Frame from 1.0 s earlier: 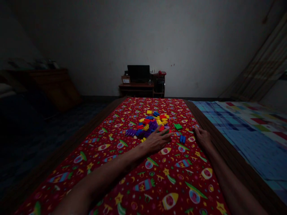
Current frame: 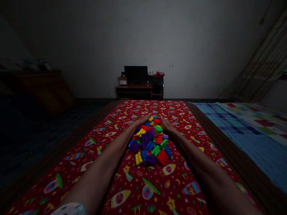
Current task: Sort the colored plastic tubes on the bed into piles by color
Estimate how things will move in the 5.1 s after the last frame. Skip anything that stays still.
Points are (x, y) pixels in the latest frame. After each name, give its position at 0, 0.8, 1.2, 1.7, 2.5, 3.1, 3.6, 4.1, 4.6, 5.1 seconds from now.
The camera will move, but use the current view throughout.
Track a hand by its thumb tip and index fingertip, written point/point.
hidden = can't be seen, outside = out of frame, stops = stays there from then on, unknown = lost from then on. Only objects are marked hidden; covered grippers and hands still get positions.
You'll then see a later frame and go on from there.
yellow tube block: hidden hidden hidden (174, 131) (192, 119) stops
yellow tube block: hidden hidden hidden hidden (163, 127) (168, 121) (186, 121) stops
yellow tube block: hidden hidden hidden hidden hidden hidden hidden (167, 125) (182, 127) (196, 128)
yellow tube block: hidden hidden hidden (162, 139) (162, 139) (162, 139) (162, 139) (162, 139) (162, 139) (167, 126)
red tube block: (162, 158) (161, 168) (162, 164) (163, 159) stops
purple tube block: (151, 160) (153, 174) (152, 168) (152, 161) stops
blue tube block: (144, 156) (144, 168) (143, 165) (142, 161) stops
left hand: (153, 113)/(156, 116) (137, 134)/(137, 126) (155, 180)/(162, 164) (125, 132)/(131, 126) (125, 134)/(129, 133) stops
right hand: (160, 116)/(155, 120) (161, 137)/(159, 129) (159, 178)/(153, 158) (178, 130)/(174, 124) (188, 120)/(189, 119) (170, 122)/(169, 123) (164, 132)/(164, 133) (166, 130)/(168, 132) (180, 120)/(180, 121) (167, 129)/(164, 125)

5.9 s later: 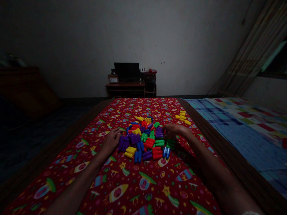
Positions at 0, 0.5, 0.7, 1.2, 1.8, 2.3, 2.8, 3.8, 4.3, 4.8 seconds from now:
yellow tube block: hidden (148, 120) (148, 120) (163, 113) hidden hidden hidden hidden hidden hidden
yellow tube block: (139, 118) (139, 118) (139, 118) (139, 118) (139, 118) (139, 118) (136, 117) (175, 125) hidden hidden
yellow tube block: (138, 132) (138, 132) (138, 132) (138, 132) (138, 132) (138, 132) (138, 132) (138, 131) (163, 115) (179, 118)
right hand: (166, 139)/(164, 139) (178, 114)/(178, 113) (159, 119)/(157, 120) (161, 114)/(161, 110) (148, 123)/(142, 121) (174, 113)/(172, 110) (137, 120)/(136, 118) (138, 131)/(136, 131) (163, 114)/(162, 113) (177, 121)/(176, 118)

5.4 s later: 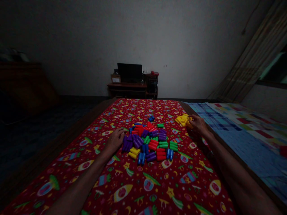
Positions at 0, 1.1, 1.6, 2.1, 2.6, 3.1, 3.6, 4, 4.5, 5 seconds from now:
yellow tube block: (134, 153) (134, 153) (134, 153) (134, 153) (134, 153) (145, 138) (187, 117) hidden hidden hidden
yellow tube block: hidden (140, 125) (154, 116) hidden hidden hidden hidden hidden hidden hidden
right hand: (189, 121)/(187, 118) (139, 124)/(141, 126) (156, 117)/(155, 117) unknown

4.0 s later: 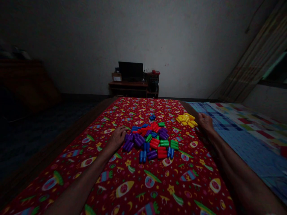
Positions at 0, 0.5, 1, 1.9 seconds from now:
right hand: (198, 114)/(196, 116) (191, 112)/(187, 116) (177, 108)/(179, 113) (144, 120)/(138, 126)

